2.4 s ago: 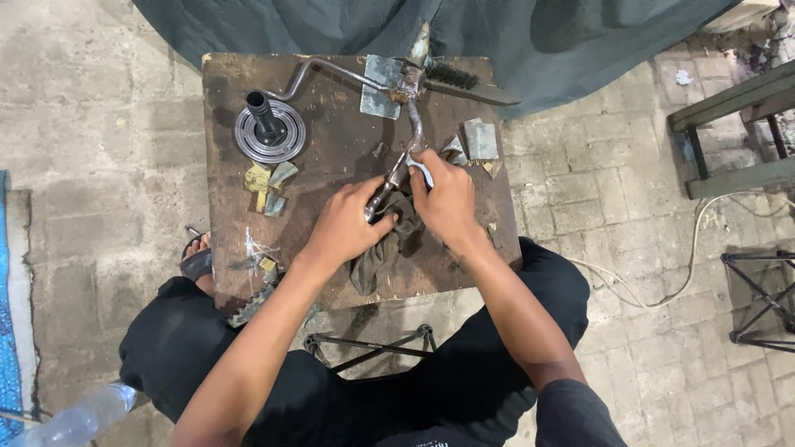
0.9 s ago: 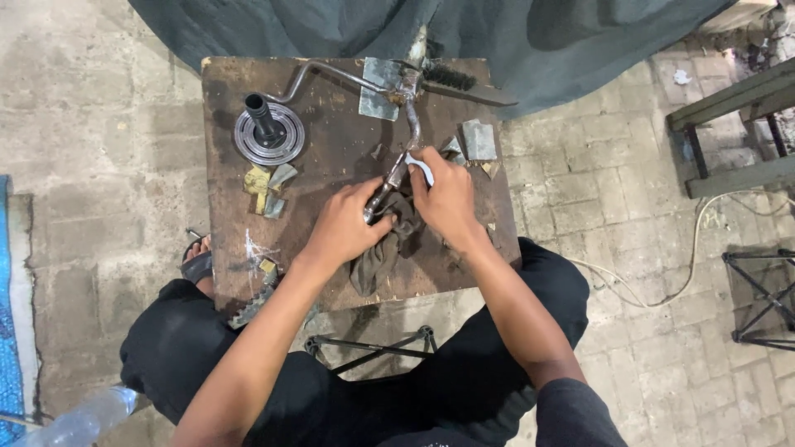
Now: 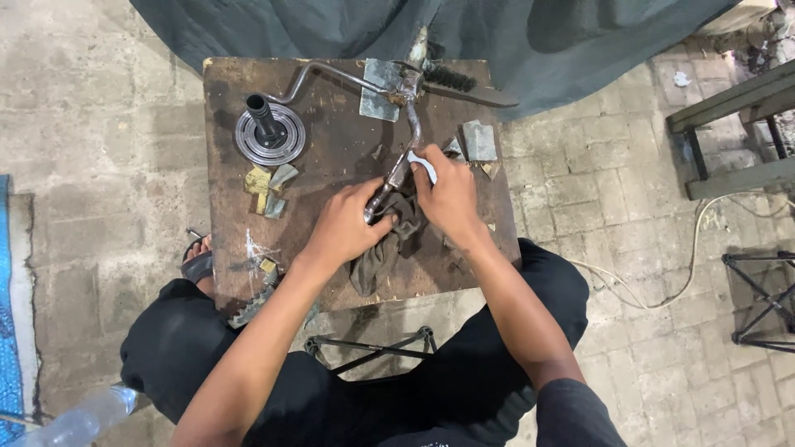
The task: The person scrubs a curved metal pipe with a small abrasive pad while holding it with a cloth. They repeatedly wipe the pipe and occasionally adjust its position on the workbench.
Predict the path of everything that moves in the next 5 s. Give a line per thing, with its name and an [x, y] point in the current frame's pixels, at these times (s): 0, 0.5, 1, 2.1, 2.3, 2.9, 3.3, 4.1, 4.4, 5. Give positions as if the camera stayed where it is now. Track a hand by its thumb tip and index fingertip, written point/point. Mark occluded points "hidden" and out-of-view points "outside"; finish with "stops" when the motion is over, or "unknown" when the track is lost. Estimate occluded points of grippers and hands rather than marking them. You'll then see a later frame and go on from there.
curved metal pipe: [416, 137] [415, 136] [415, 135] [414, 135] [414, 134] [414, 136] [414, 139] [413, 137] [410, 138] [425, 158]
small white abrasive block: [425, 166] [420, 171] [418, 174] [442, 179] [428, 202] [411, 170] [400, 197] [446, 190] [512, 190] [519, 181]
left hand: [392, 218]/[381, 182] [391, 219]/[381, 181] [388, 220]/[380, 181] [389, 218]/[379, 180] [388, 218]/[380, 181] [390, 220]/[379, 184] [389, 223]/[379, 186] [380, 219]/[376, 191] [375, 213]/[372, 190] [379, 228]/[377, 198]
right hand: [417, 167]/[418, 160] [413, 168]/[411, 161] [411, 174]/[411, 166] [419, 200]/[431, 164] [425, 225]/[420, 205] [419, 182]/[407, 153] [404, 195]/[392, 185] [443, 196]/[437, 190] [498, 197]/[489, 194] [527, 193]/[514, 198]

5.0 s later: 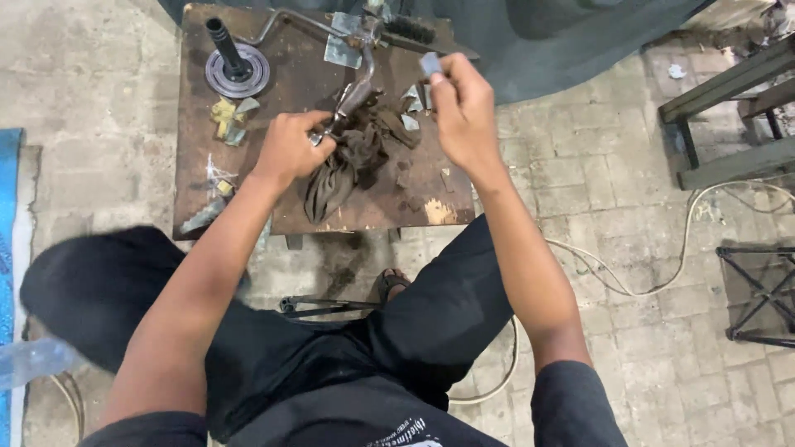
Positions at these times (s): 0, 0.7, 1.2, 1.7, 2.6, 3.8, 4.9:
curved metal pipe: [369, 72] [388, 51] [380, 54] [393, 48] [391, 37] [382, 53] [385, 57]
small white abrasive block: [431, 66] [405, 90] [387, 90] [388, 95] [385, 86] [372, 104] [375, 104]
left hand: [325, 141]/[326, 114] [346, 133]/[351, 103] [344, 134]/[352, 103] [350, 126]/[359, 95] [352, 118]/[361, 85] [345, 128]/[354, 99] [346, 132]/[354, 103]
right hand: [439, 78]/[429, 85] [395, 95]/[403, 77] [380, 89]/[379, 85] [383, 91]/[377, 90] [377, 83]/[377, 75] [368, 102]/[365, 94] [372, 102]/[367, 95]

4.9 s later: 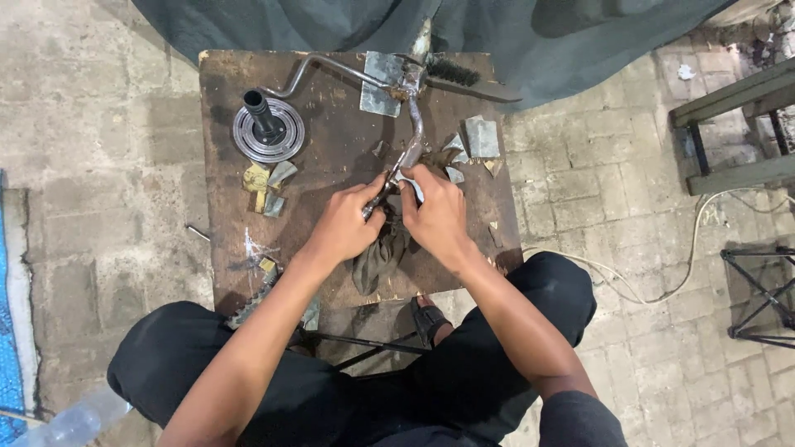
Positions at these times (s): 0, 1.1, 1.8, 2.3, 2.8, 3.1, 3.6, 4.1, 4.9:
small white abrasive block: [411, 185] [407, 187] [416, 183] [422, 181] [419, 185] [418, 177] [415, 186] [416, 189] [459, 191]
right hand: [408, 182]/[403, 175] [408, 185]/[404, 175] [412, 180]/[409, 171] [415, 178]/[413, 170] [410, 184]/[406, 173] [416, 174]/[413, 165] [409, 182]/[404, 172] [403, 186]/[401, 179] [458, 224]/[461, 217]

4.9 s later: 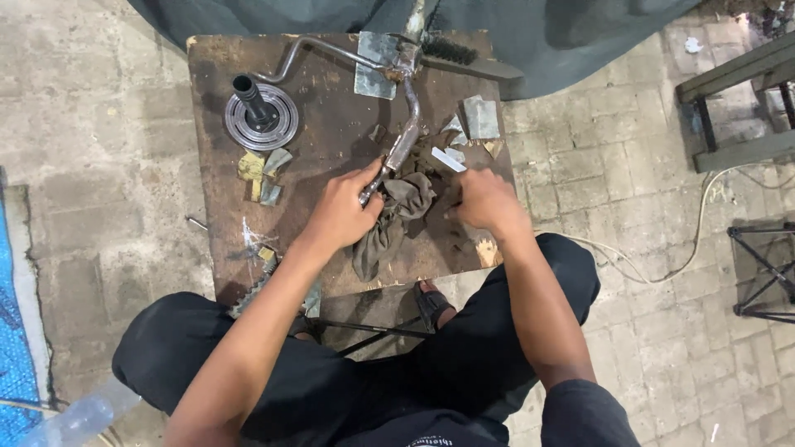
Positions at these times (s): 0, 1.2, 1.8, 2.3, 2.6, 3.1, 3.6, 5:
small brown sandpaper scrap: [452, 212] [402, 160] [402, 159] [403, 154] [400, 156] [400, 160] [402, 161] [448, 192]
right hand: [456, 209]/[460, 202] [400, 160]/[398, 157] [402, 157]/[398, 158] [402, 152]/[399, 154] [400, 153]/[397, 155] [401, 154]/[398, 158] [402, 154]/[401, 160] [449, 202]/[455, 201]

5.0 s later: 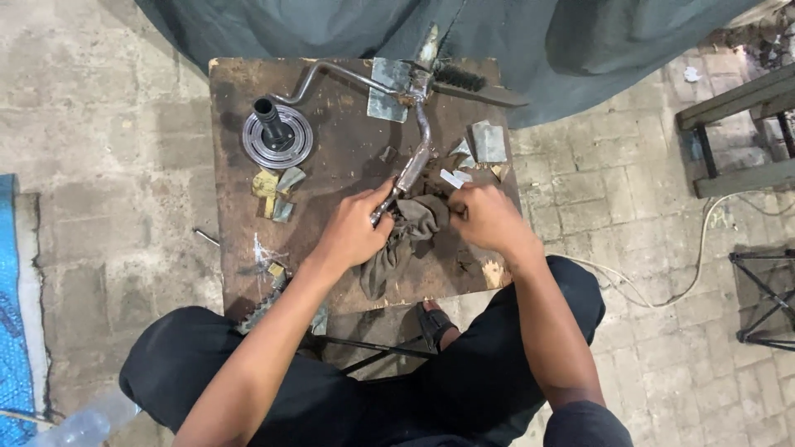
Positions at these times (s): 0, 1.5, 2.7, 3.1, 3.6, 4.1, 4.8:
small brown sandpaper scrap: [455, 209] [400, 229] [400, 219] [402, 216] [401, 215] [410, 209] [415, 210]
right hand: [455, 218]/[461, 217] [403, 239]/[406, 238] [405, 229]/[398, 216] [408, 223]/[403, 216] [408, 219]/[403, 213] [417, 212]/[412, 202] [418, 215]/[414, 208]

